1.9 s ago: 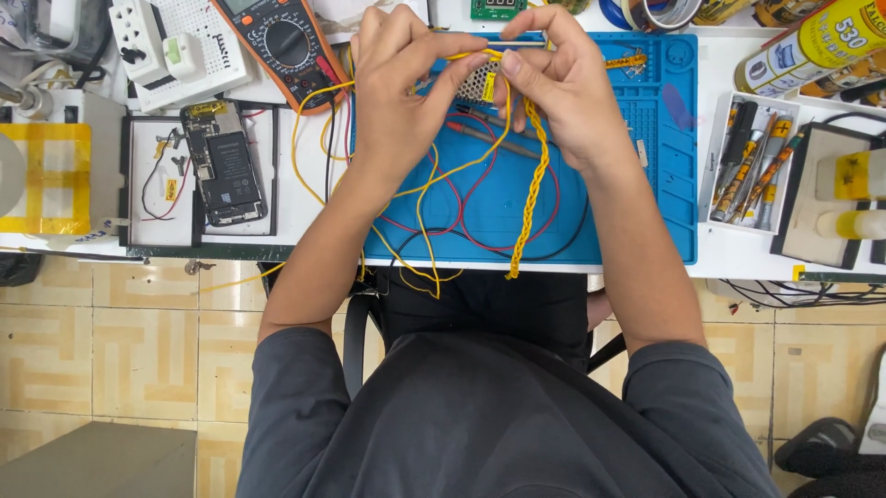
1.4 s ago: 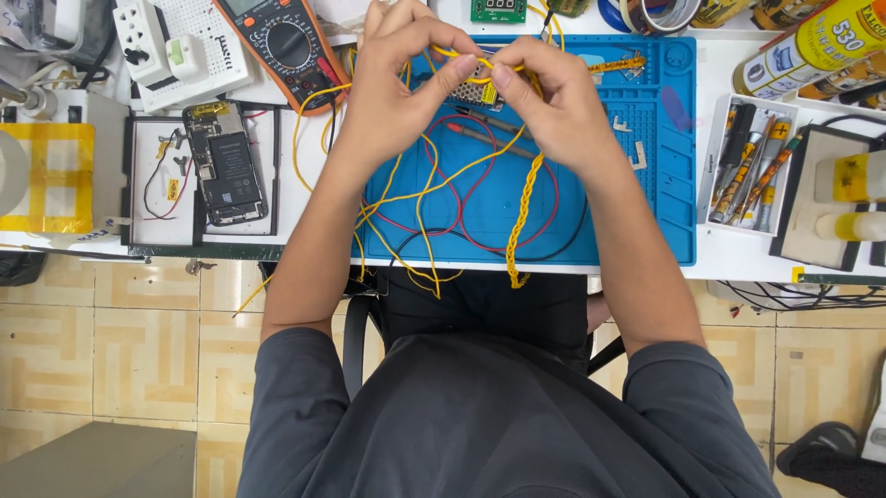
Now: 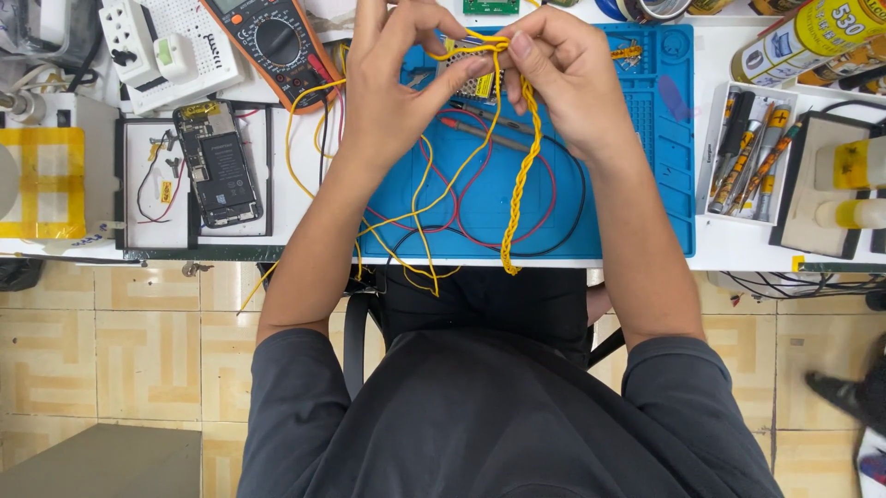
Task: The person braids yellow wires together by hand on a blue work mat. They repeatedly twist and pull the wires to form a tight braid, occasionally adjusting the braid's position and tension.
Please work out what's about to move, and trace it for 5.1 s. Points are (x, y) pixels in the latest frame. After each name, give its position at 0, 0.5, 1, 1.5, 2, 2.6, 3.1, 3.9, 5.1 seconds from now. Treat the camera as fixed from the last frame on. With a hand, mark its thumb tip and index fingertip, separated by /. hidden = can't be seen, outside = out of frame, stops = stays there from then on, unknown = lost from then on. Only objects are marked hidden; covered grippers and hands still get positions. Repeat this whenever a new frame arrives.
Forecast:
partly braided yellow wires: (534, 125) (541, 116) (537, 117) (525, 119) (525, 121) (532, 117) (533, 122) (533, 123) (595, 101)
left hand: (484, 55)/(456, 35) (507, 90)/(505, 35) (504, 76)/(473, 30) (493, 61)/(492, 49) (493, 66)/(488, 58) (498, 68)/(495, 62) (501, 78)/(493, 51) (515, 102)/(506, 61) (478, 144)/(487, 166)
right hand: (512, 39)/(498, 44) (530, 18)/(516, 21) (532, 24)/(511, 22) (507, 34)/(498, 24) (516, 28)/(506, 49) (524, 24)/(514, 45) (528, 23)/(515, 42) (526, 21)/(512, 44) outside

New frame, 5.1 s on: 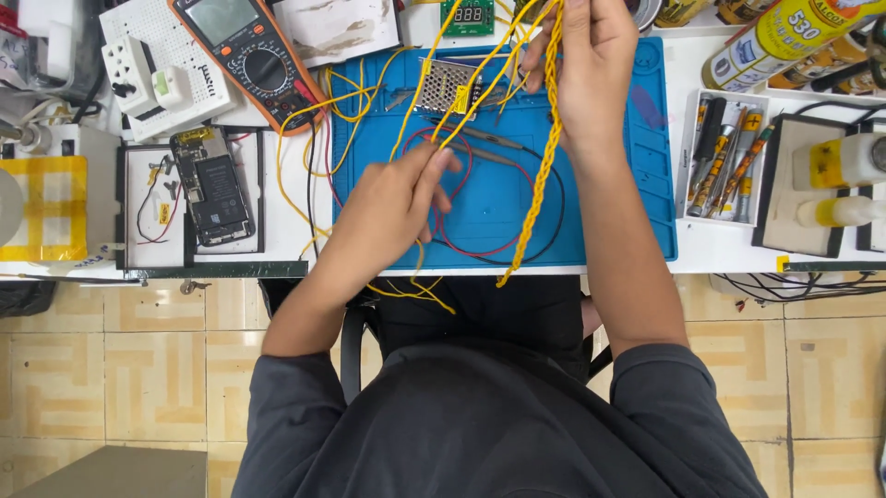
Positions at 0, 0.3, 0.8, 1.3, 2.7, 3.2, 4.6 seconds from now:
partly braided yellow wires: (555, 111) (569, 116) (526, 147) (531, 153) (510, 143) (509, 144) (503, 139)
thin single yellow wire: (408, 293) (470, 337) (442, 345) stops
left hand: (445, 155)/(458, 176) (459, 303)/(482, 296) (441, 156)/(417, 125) (449, 45)/(466, 38) (452, 76)/(441, 60) (457, 66)/(441, 86) (449, 63)/(434, 76)
right hand: outside/(551, 13) outside/(557, 10) (488, 54)/(452, 52) (484, 60)/(471, 72) (477, 59)/(469, 57) (485, 48)/(477, 58) (473, 55)/(470, 71)

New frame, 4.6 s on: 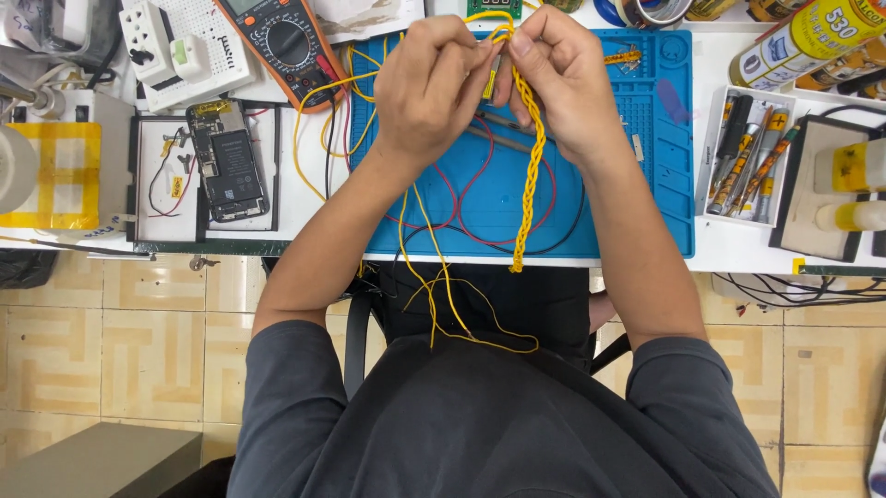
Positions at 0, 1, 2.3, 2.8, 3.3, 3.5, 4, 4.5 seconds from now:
partly braided yellow wires: (537, 125) (546, 128) (584, 133) (567, 144) (562, 144) (562, 129) (560, 135) (549, 127)
left hand: (489, 43)/(472, 56) (500, 45)/(499, 36) (406, 50)/(379, 18) (447, 162)/(492, 83) (493, 103)/(490, 71) (487, 67)/(486, 50) (493, 68)/(499, 62) (473, 33)/(478, 32)
right hand: (514, 36)/(508, 53) (536, 18)/(521, 31) (555, 20)/(563, 81) (510, 59)/(542, 99) (508, 58)/(529, 88) (517, 52)/(520, 83) (521, 49)/(517, 74) (526, 41)/(496, 52)

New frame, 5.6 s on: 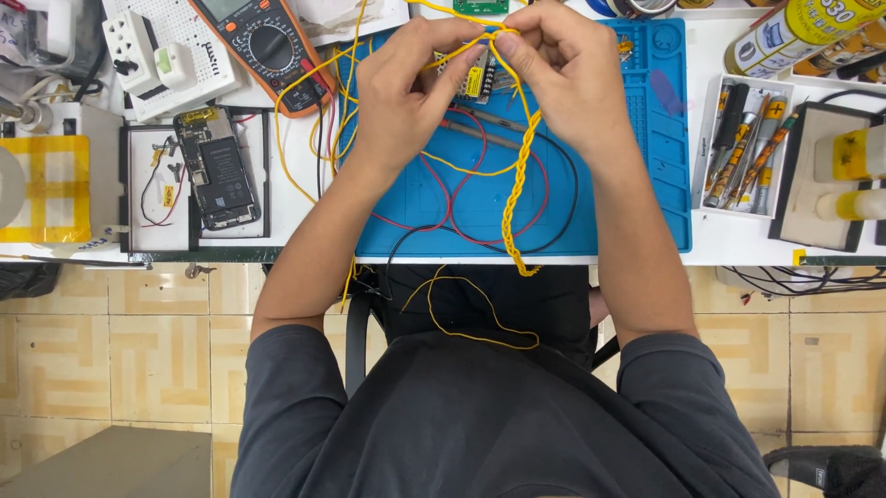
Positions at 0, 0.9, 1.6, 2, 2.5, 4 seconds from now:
partly braided yellow wires: (533, 125) (513, 121) (529, 119) (523, 118) (537, 132) (526, 128)
left hand: (477, 49)/(478, 35) (479, 48)/(498, 39) (489, 65)/(485, 43) (466, 40)/(475, 21) (470, 53)/(480, 38) (466, 44)/(469, 49)
right hand: (497, 39)/(493, 33) (501, 24)/(491, 13) (497, 33)/(503, 18) (502, 38)/(499, 36) (500, 54)/(511, 57) (512, 23)/(496, 58)

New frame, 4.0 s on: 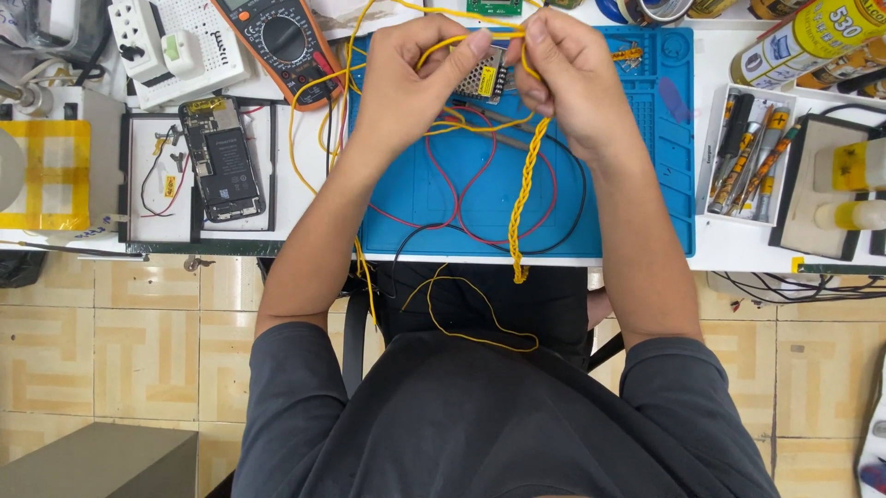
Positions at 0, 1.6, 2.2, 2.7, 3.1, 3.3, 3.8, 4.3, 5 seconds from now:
partly braided yellow wires: (541, 130) (600, 123) (586, 142) (565, 129) (553, 132) (541, 135) (568, 127) (555, 125) (567, 151)
left hand: (487, 45)/(488, 49) (367, 2)/(347, 12) (481, 77)/(499, 67) (465, 46)/(445, 42) (495, 105)/(490, 75) (505, 114)/(499, 85) (487, 51)/(479, 40) (479, 50)/(485, 40) (482, 61)/(501, 58)
right hand: (532, 25)/(513, 60) (573, 26)/(548, 26) (533, 60)/(516, 49) (524, 57)/(518, 51) (511, 74)/(514, 54) (506, 66)/(514, 51) (522, 52)/(515, 59) (519, 50)/(513, 61) (511, 55)/(508, 90)

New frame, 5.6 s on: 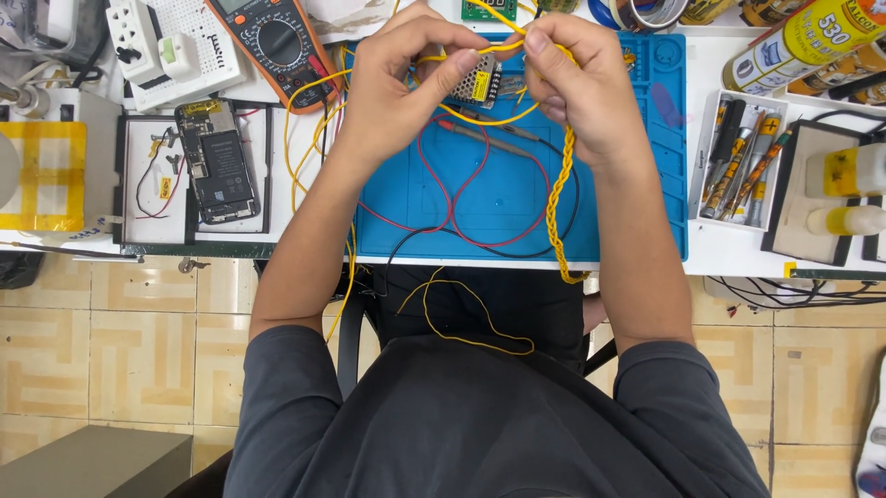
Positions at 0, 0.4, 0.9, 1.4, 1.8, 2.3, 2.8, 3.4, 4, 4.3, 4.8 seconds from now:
partly braided yellow wires: (569, 141) (570, 147) (564, 153) (548, 121) (536, 128) (542, 131) (568, 138) (601, 124) (635, 120) (588, 138) (615, 162)
left hand: (473, 53)/(482, 46) (482, 69)/(497, 72) (466, 40)/(469, 44) (463, 41)/(465, 42) (507, 102)/(481, 68) (452, 34)/(434, 50) (493, 87)/outside (472, 57)/(419, 69) (342, 82)/(431, 126) (415, 43)/(450, 131) (427, 110)/(429, 34)
right hand: (529, 35)/(509, 55) (524, 46)/(519, 73) (519, 38)/(497, 59) (526, 28)/(488, 33) (511, 40)/(501, 51) (507, 54)/(496, 74) (546, 22)/(522, 26) (645, 14)/(652, 47) (668, 15)/(687, 12) (573, 67)/(592, 51) (709, 111)/(720, 90)

